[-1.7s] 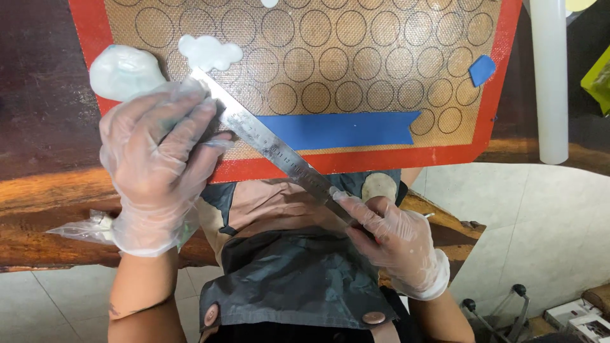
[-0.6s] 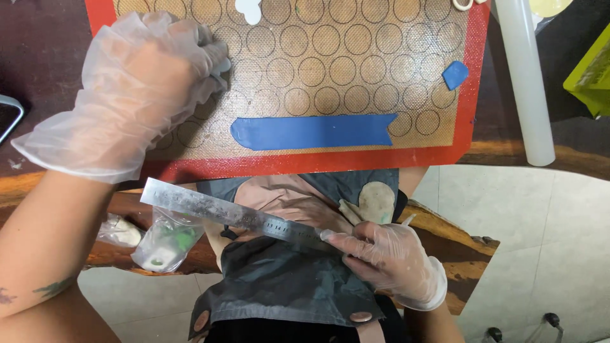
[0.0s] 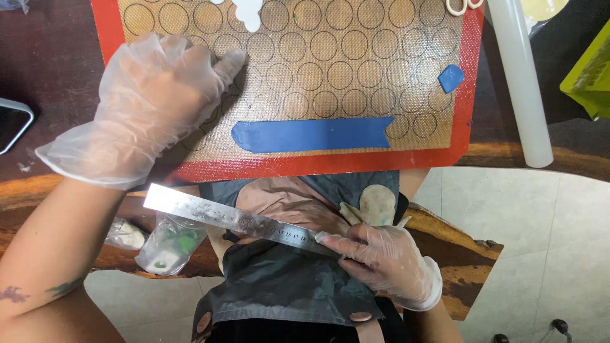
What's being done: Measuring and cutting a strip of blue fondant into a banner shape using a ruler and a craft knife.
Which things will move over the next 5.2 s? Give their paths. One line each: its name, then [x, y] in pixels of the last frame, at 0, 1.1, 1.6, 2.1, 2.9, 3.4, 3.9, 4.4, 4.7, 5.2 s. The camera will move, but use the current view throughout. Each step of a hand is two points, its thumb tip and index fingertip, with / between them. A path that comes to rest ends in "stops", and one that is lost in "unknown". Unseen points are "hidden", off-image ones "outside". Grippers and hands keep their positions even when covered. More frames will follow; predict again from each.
steel ruler: [255, 226] [286, 170] [287, 171] [286, 172] [287, 173] [282, 173] [275, 173] [273, 172] [271, 171] [269, 168]
red-handled craft knife: hidden hidden [360, 236] hidden hidden hidden [268, 165] [252, 156] [260, 161] [274, 165]
left hand: [220, 67]/[219, 59] [227, 119]/[218, 92] [257, 149]/[226, 106] [255, 147]/[221, 107] [259, 145]/[223, 107] [259, 145]/[225, 109] [253, 149]/[219, 114] [255, 152]/[219, 111] [252, 153]/[216, 108] [248, 153]/[216, 107]
right hand: [344, 258]/[326, 237] [348, 231]/[338, 203] [345, 233]/[336, 204] [347, 228]/[337, 203] [346, 231]/[336, 203] [437, 252]/[416, 213] [303, 227]/[301, 189] [268, 212]/[287, 185] [279, 209]/[289, 187] [298, 213]/[297, 194]

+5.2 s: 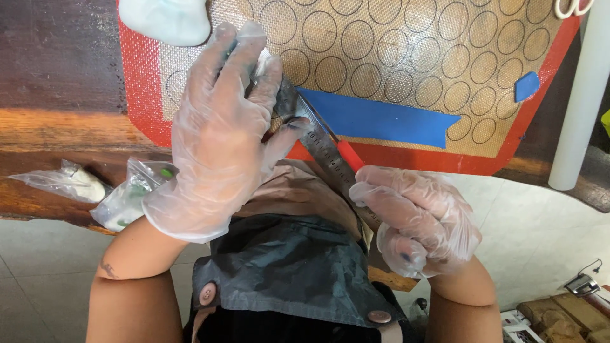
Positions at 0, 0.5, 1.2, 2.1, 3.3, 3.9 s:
steel ruler: [324, 153] [325, 150] [325, 153] [311, 163] [378, 80] [377, 81]
red-handled craft knife: [353, 158] [361, 166] [414, 199] hidden hidden hidden
left hand: [294, 128]/[279, 62] [292, 130]/[280, 65] [298, 120]/[278, 59] [259, 130]/[243, 81] [289, 187]/[284, 156] [285, 188]/[281, 158]
right hand: [390, 227]/[369, 196] [402, 236]/[379, 205] [455, 261]/[445, 253] [376, 211]/[393, 195] [446, 27]/outside [440, 42]/outside

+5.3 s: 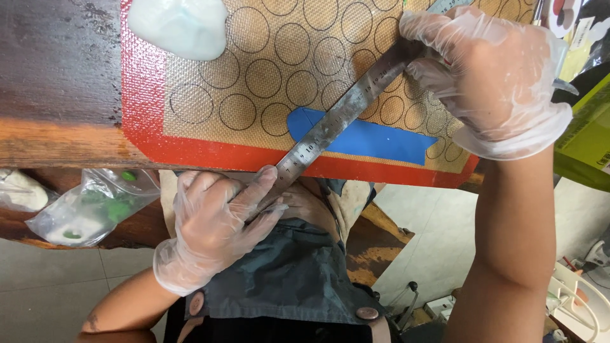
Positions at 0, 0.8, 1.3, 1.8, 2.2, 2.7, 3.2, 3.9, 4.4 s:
red-handled craft knife: hidden hidden [466, 141] [381, 177] [350, 191] [355, 183] [352, 182] [341, 185] [335, 189]
right hand: [421, 63]/[416, 21] [437, 59]/[432, 9] [471, 169]/[503, 183] [406, 256]/[410, 216] [419, 284]/[425, 253] [417, 325]/[393, 228] [421, 311]/[409, 225] [342, 272]/[373, 232] [343, 248]/[365, 226]

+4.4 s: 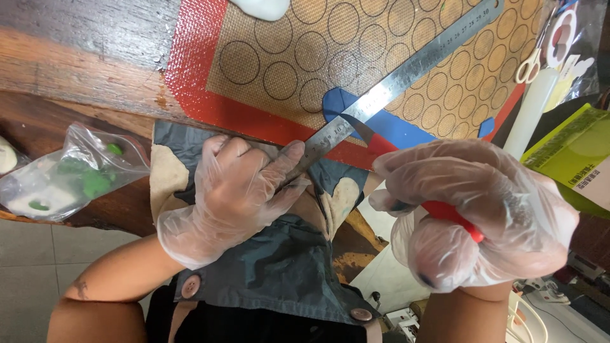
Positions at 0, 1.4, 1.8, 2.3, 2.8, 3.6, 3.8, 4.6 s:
steel ruler: [388, 90] [393, 99] [453, 113] [487, 144] [463, 142] [454, 145] [457, 149] [456, 152]
red-handled craft knife: [391, 155] [468, 247] [352, 227] [402, 225] [390, 219] [396, 217] [394, 222] [385, 220]
small blue fondant offcut: hidden [335, 109] [335, 109] [328, 84] [308, 88] [396, 69] [487, 74] [504, 50]
left hand: [296, 176]/[302, 143] [303, 183]/[308, 160] [324, 214]/[339, 197] [311, 89]/[315, 46] [288, 85]/[292, 67] [370, 55]/[386, 38] [497, 58]/[478, 44] outside
right hand: [401, 208]/[413, 194] [461, 253]/[471, 245] [359, 198]/[360, 185] [415, 198]/[419, 199] [401, 192]/[407, 198] [404, 192]/[406, 198] [405, 195]/[406, 199] [397, 196]/[399, 201]

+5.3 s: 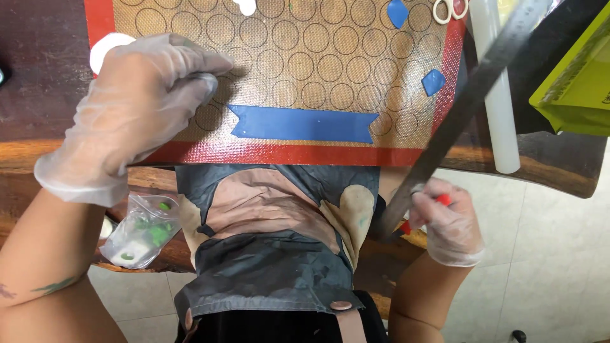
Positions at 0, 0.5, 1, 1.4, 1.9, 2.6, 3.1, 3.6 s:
steel ruler: [462, 110] [250, 143] [246, 145] [256, 149] [266, 149] [274, 152] stops
red-handled craft knife: [410, 225] [334, 212] [327, 210] [341, 206] [359, 199] [366, 194] stops
left hand: [203, 88]/[226, 64] [194, 85]/[166, 12] [195, 88]/[170, 25] [199, 102]/[178, 41] [201, 108]/[184, 53] [209, 107]/[186, 56] [259, 143]/[232, 109] [252, 141]/[228, 108]
right hand: [418, 197]/[421, 202] [320, 220]/[332, 216] [314, 219]/[324, 215] [326, 216]/[334, 215] [346, 208]/[349, 207] [353, 207]/[354, 210] [355, 208]/[367, 208] [351, 209]/[355, 209]

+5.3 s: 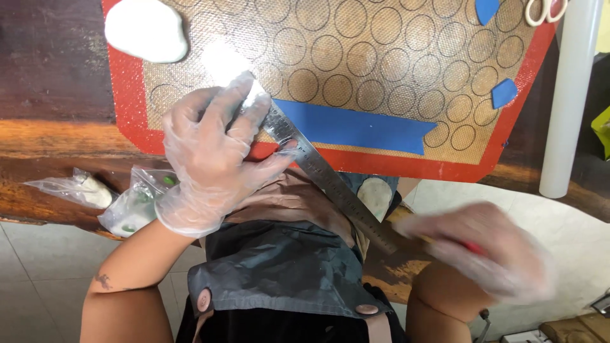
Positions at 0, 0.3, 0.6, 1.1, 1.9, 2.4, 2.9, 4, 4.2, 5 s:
steel ruler: [307, 157] [305, 157] [308, 157] [308, 155] [308, 152] [307, 151] [307, 151] [348, 154] [351, 113] [344, 101]
red-handled craft knife: [462, 245] [436, 199] [335, 154] [318, 146] [322, 153] [334, 162] [364, 170] [483, 152] [463, 91] [453, 76]
left hand: [296, 140]/[265, 97] [294, 140]/[262, 98] [295, 144]/[265, 95] [292, 146]/[266, 92] [294, 138]/[265, 91] [292, 141]/[266, 94] [293, 134]/[265, 90] [261, 180]/[258, 150] [242, 160]/[250, 139] [256, 158]/[226, 148]
right hand: [429, 254]/[412, 233] [526, 236]/[560, 212] [377, 201]/[379, 233] [359, 182]/[341, 174] [355, 201]/[342, 189] [366, 214]/[352, 199] [397, 223]/[391, 203] [438, 126]/[445, 107] [441, 84]/[428, 47] [416, 73]/[412, 27]

